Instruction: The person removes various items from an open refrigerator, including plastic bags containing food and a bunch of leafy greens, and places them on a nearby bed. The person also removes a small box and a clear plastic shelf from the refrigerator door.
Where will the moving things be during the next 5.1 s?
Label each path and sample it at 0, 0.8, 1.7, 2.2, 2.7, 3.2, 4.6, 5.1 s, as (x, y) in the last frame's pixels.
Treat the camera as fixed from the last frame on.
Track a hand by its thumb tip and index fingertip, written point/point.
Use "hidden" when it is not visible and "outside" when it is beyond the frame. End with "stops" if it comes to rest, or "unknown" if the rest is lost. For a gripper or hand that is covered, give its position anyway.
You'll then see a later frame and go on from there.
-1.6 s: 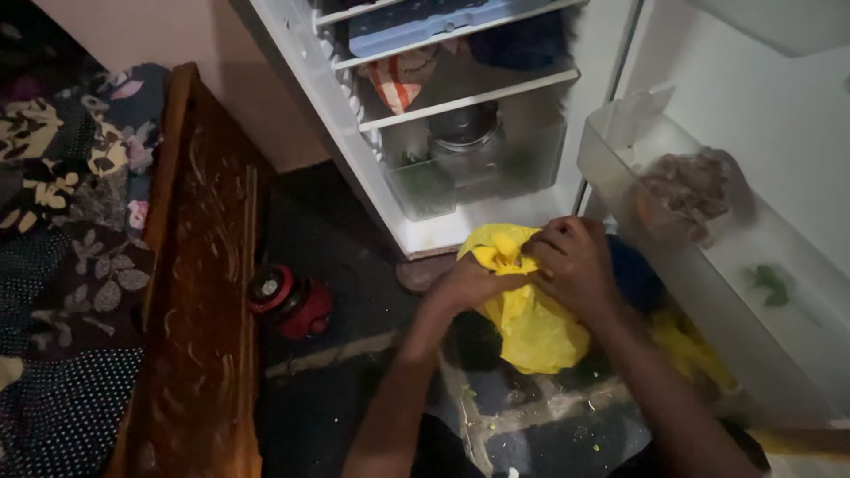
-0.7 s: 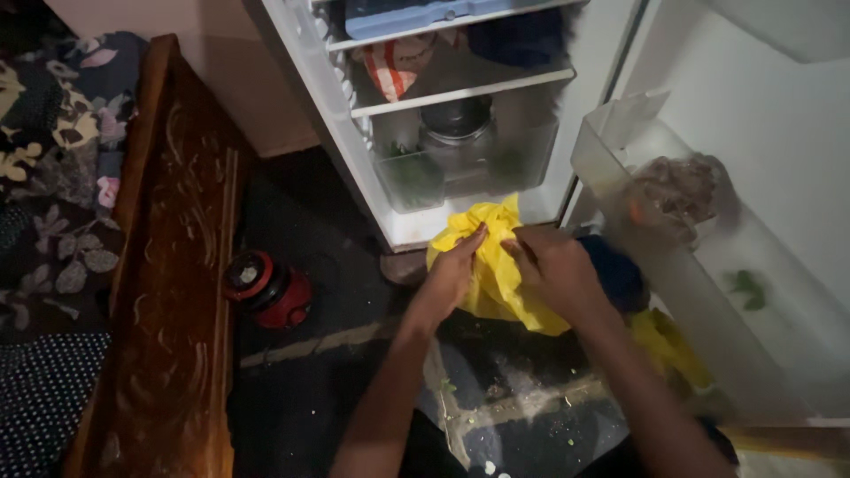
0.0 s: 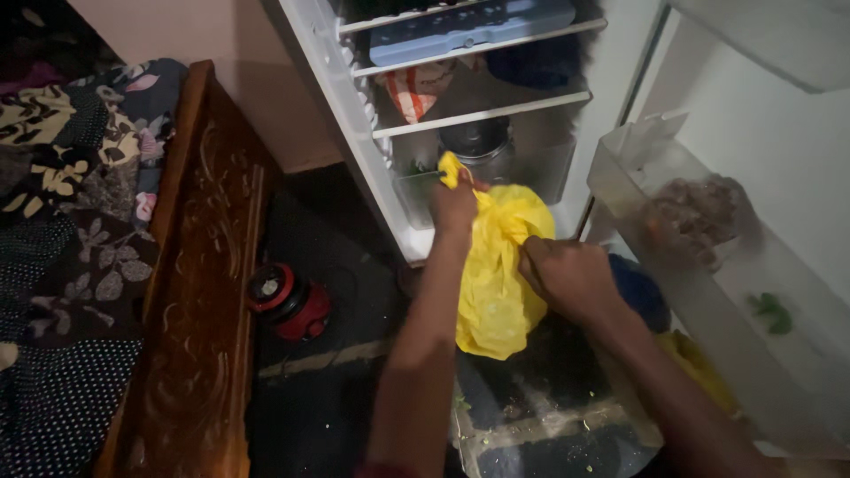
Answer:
yellow plastic bag: (501, 270) (482, 203) (521, 260) (517, 254) (533, 254) (534, 249) (511, 277) (504, 285)
left hand: (464, 166)/(469, 180) (407, 104)/(428, 120) (525, 216)/(519, 195) (506, 185)/(501, 183) (520, 205)/(510, 207) (507, 184)/(500, 192) (510, 227)/(519, 224) (494, 201)/(501, 198)
right hand: (523, 262)/(537, 260) (552, 204)/(557, 223) (521, 205)/(519, 199) (520, 224)/(508, 192) (529, 196)/(525, 181) (513, 206)/(526, 153) (542, 239)/(513, 220) (522, 238)/(519, 226)

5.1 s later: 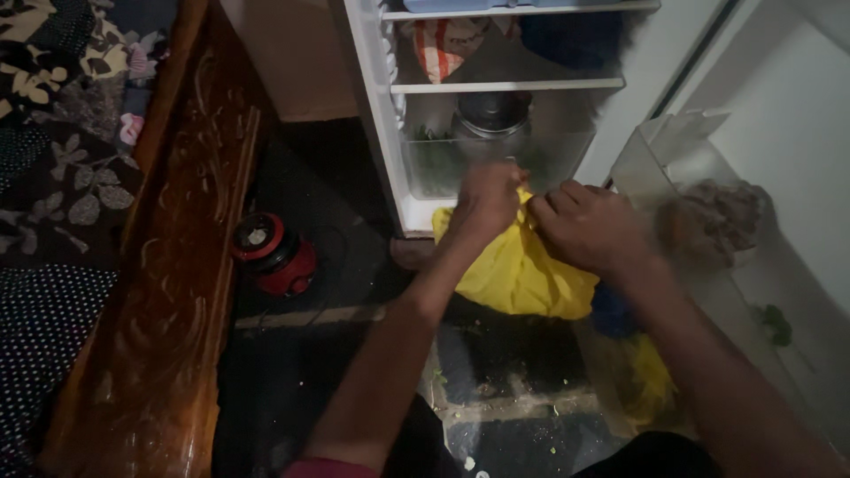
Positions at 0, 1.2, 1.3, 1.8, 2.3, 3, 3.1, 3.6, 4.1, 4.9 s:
yellow plastic bag: (518, 268) (533, 291) (553, 302) (540, 294) (455, 226) outside outside outside outside hidden
left hand: (518, 181)/(525, 178) (526, 202)/(526, 196) (541, 247)/(540, 232) (528, 253)/(533, 239) (442, 199)/(433, 188) outside outside outside outside (395, 179)/(400, 129)
right hand: (545, 221)/(545, 209) (541, 205)/(557, 221) (544, 212)/(555, 229) (550, 238)/(550, 238) (517, 256)/(536, 231) (17, 240)/outside outside outside outside (436, 201)/(423, 112)

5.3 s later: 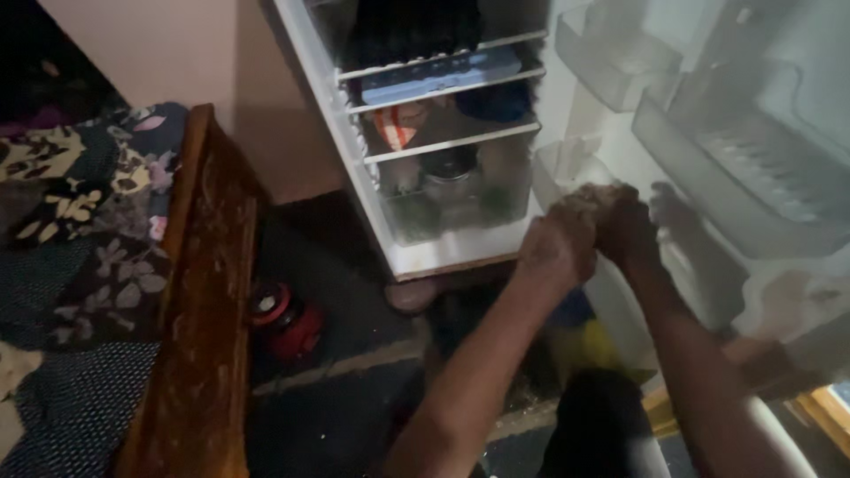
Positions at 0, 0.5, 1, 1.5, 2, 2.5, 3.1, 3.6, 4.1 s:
small clear bag of brownish food: (594, 208) (591, 196) (600, 176) (610, 174) (609, 155) (621, 175) (629, 204) stops
left hand: (579, 243)/(580, 220) (606, 215)/(586, 188) (602, 214)/(589, 165) (622, 164)/(585, 153) (584, 148)/(563, 154) (597, 156)/(580, 174) (618, 191)/(613, 187) (629, 191)/(620, 186) (616, 197)/(610, 193)
right hand: (582, 217)/(586, 190) (586, 233)/(593, 201) (636, 196)/(645, 165) (643, 181)/(653, 154) (642, 167)/(658, 139) (612, 204)/(627, 156) (642, 193)/(640, 181) (639, 191)/(631, 180) (645, 196)/(648, 177)

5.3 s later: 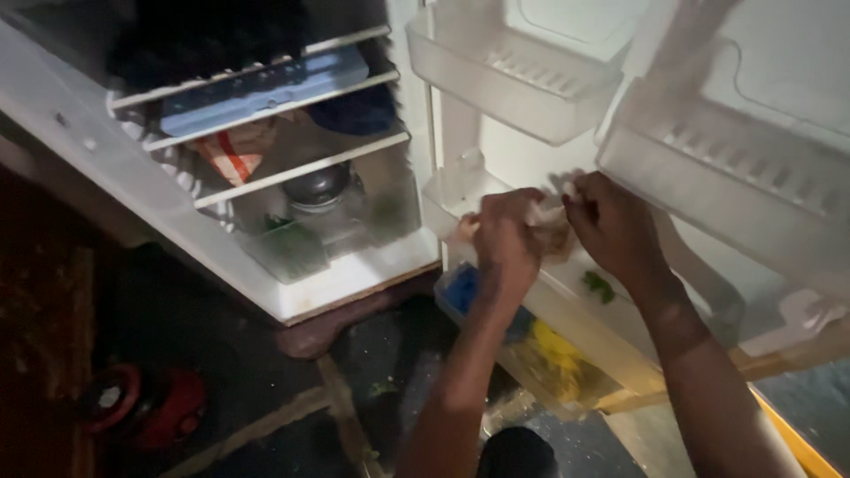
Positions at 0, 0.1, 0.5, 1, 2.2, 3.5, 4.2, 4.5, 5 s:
small clear bag of brownish food: (551, 228) (561, 227) (552, 248) (549, 236) (537, 245) (537, 233) (548, 238) (548, 228) (542, 235)
left hand: (542, 211)/(529, 191) (554, 234)/(555, 201) (568, 228)/(565, 231) (561, 213)/(541, 200) (540, 212)/(536, 213) (538, 193)/(540, 189) (545, 213)/(543, 208) (537, 196)/(537, 208) (539, 196)/(535, 201)
right hand: (571, 200)/(583, 193) (574, 204)/(577, 190) (581, 196)/(578, 196) (565, 210)/(565, 184) (546, 217)/(559, 200) (557, 218)/(561, 216) (565, 203)/(570, 202) (554, 218)/(559, 190) (560, 207)/(566, 207)

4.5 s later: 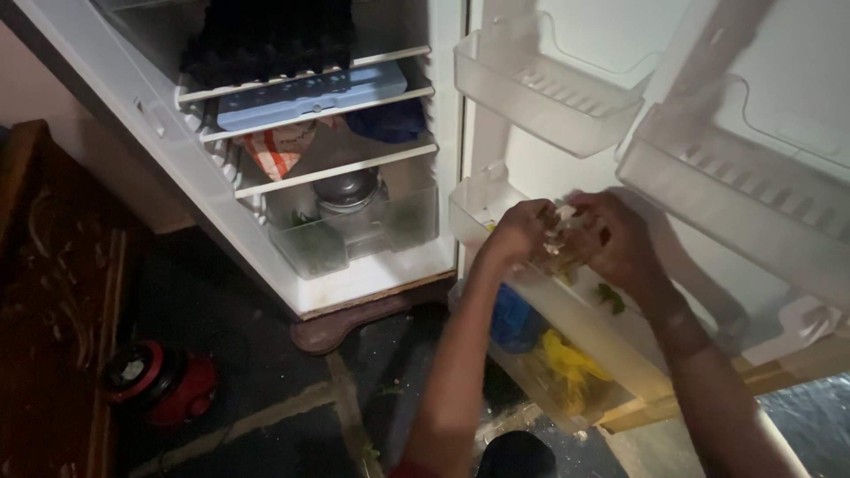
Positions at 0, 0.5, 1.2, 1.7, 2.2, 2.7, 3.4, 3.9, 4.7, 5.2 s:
small clear bag of brownish food: (563, 243) (557, 250) (562, 257) (560, 257) (559, 251) (554, 242) (408, 320) (390, 339) (386, 382) (393, 384)
left hand: (555, 213)/(554, 223) (556, 212)/(553, 217) (553, 195)/(544, 203) (553, 229)/(552, 218) (542, 201)/(539, 201) (530, 212)/(537, 207) (381, 284)/(377, 255) (371, 320)/(361, 308) (372, 328)/(377, 323) (374, 352)/(377, 331)
right hand: (570, 233)/(577, 207) (576, 223)/(583, 224) (577, 248)/(573, 240) (573, 236)/(570, 229) (570, 230)/(560, 224) (592, 216)/(582, 216) (421, 252)/(416, 248) (385, 289)/(381, 277) (384, 309)/(392, 300) (379, 362)/(351, 349)

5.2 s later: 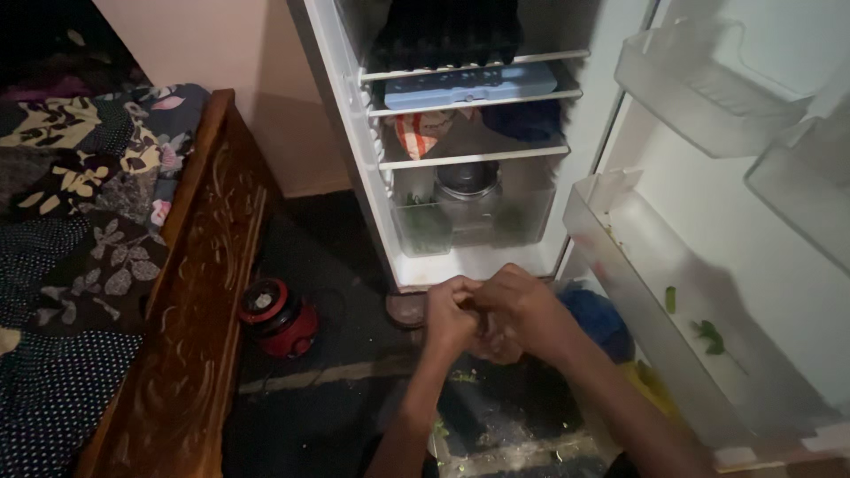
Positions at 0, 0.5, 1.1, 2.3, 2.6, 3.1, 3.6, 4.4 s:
small clear bag of brownish food: (497, 339) (493, 344) (488, 348) (484, 363) (494, 353) (496, 361) (498, 375) (489, 365)
left hand: (479, 310)/(486, 292) (489, 298)/(478, 298) (503, 310)/(495, 299) (491, 318)/(484, 312) (491, 322)/(494, 316) (486, 350)/(484, 337) (486, 330)/(496, 329) (492, 323)/(481, 323)
right hand: (494, 314)/(472, 296) (493, 315)/(486, 286) (510, 301)/(514, 296) (501, 333)/(526, 323) (509, 325)/(535, 318) (504, 336)/(522, 328) (499, 352)/(496, 329) (515, 357)/(510, 346)

